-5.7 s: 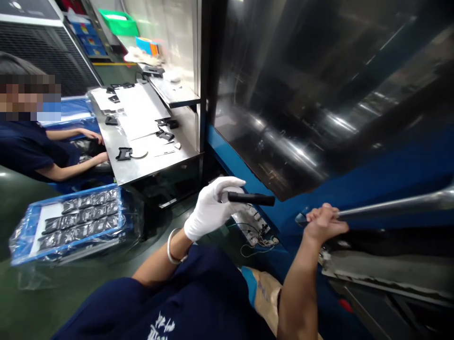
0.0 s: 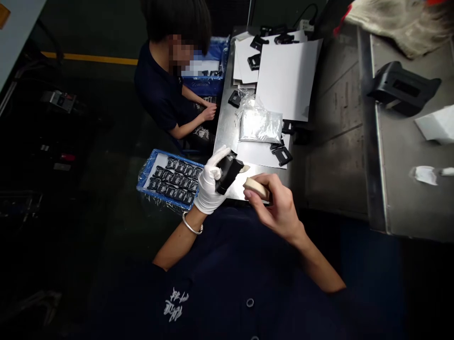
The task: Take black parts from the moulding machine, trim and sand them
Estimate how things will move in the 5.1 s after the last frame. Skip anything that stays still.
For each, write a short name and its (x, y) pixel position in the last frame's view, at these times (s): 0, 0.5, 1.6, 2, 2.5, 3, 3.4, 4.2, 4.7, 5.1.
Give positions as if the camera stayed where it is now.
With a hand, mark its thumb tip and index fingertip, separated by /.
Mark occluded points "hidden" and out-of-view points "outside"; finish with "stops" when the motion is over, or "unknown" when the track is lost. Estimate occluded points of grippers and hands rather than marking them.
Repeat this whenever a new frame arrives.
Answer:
black moulded plastic part: (229, 173) (233, 179) (224, 182) (224, 184) (223, 179) (225, 180) (221, 183) (198, 188) (206, 193) (218, 190)
beige wedge-shaped sanding pad: (257, 188) (244, 200) (240, 207) (240, 206) (243, 205) (239, 199) (234, 207) (203, 210) (217, 204) (248, 216)
left hand: (236, 176)/(226, 153) (232, 177)/(233, 164) (235, 181)/(224, 163) (235, 181)/(222, 166) (238, 175)/(223, 161) (229, 173)/(223, 163) (228, 176)/(220, 165) (203, 186)/(198, 174) (210, 189)/(204, 178) (230, 189)/(215, 171)
right hand: (246, 196)/(252, 192) (234, 199)/(241, 200) (232, 203)/(241, 205) (230, 200)/(240, 204) (236, 201)/(240, 201) (232, 199)/(236, 202) (228, 202)/(232, 205) (198, 207)/(203, 210) (211, 204)/(217, 208) (237, 214)/(242, 216)

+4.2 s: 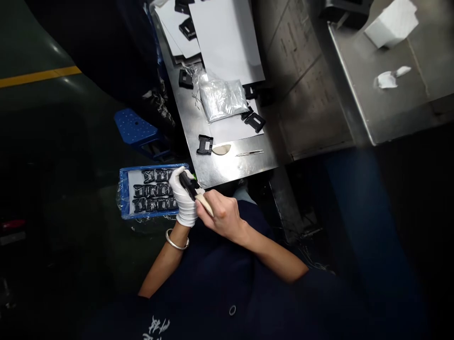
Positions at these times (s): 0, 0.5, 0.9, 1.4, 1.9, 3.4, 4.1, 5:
black moulded plastic part: (189, 185) (200, 185) (211, 175) (219, 164) hidden (222, 160) stops
beige wedge-shaped sanding pad: (205, 203) (218, 190) (255, 187) (252, 176) (247, 160) (246, 168) (256, 181) (252, 174)
left hand: (193, 180)/(182, 170) (202, 180)/(190, 172) (223, 169)/(200, 156) (224, 157)/(206, 148) unknown
right hand: (198, 203)/(204, 204) (210, 193)/(218, 194) (241, 190)/(247, 189) (240, 176)/(248, 177) (236, 160)/(241, 163) (235, 173)/(245, 177) (244, 182)/(252, 184) (242, 171)/(253, 175)

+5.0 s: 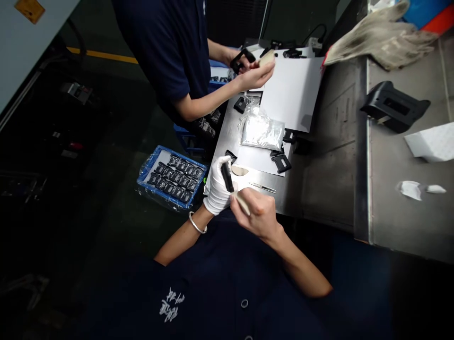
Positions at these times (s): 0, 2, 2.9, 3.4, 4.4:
black moulded plastic part: (227, 178) (231, 179) (234, 174) (237, 177) (230, 177)
beige wedge-shaped sanding pad: (241, 202) (272, 166) stops
right hand: (235, 196)/(242, 204) (240, 188)/(240, 186) (255, 182)/(253, 192) (255, 179)/(253, 190) (252, 186)/(250, 193)

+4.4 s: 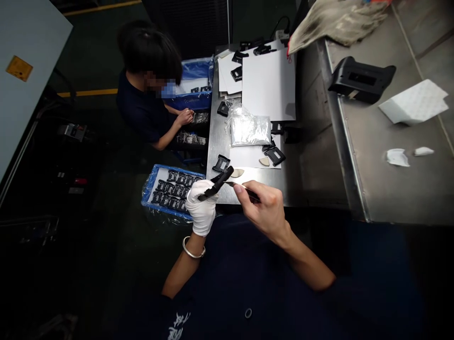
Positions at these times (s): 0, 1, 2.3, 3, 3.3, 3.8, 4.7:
black moulded plastic part: (216, 184) (228, 188) (213, 182) (223, 189) (222, 189) (205, 182) (225, 180)
thin metal trimming knife: (244, 191) (245, 188) (235, 195) (242, 180) (245, 175) (236, 191) (246, 178)
left hand: (219, 189)/(212, 194) (232, 192)/(228, 189) (229, 194)/(218, 173) (231, 202)/(228, 177) (229, 204)/(229, 176) (219, 181)/(194, 163) (235, 189)/(219, 185)
right hand: (237, 189)/(239, 195) (233, 188)/(233, 181) (230, 196)/(232, 197) (235, 180)/(240, 181) (236, 175)/(241, 178) (226, 195)/(225, 186) (247, 185)/(239, 175)

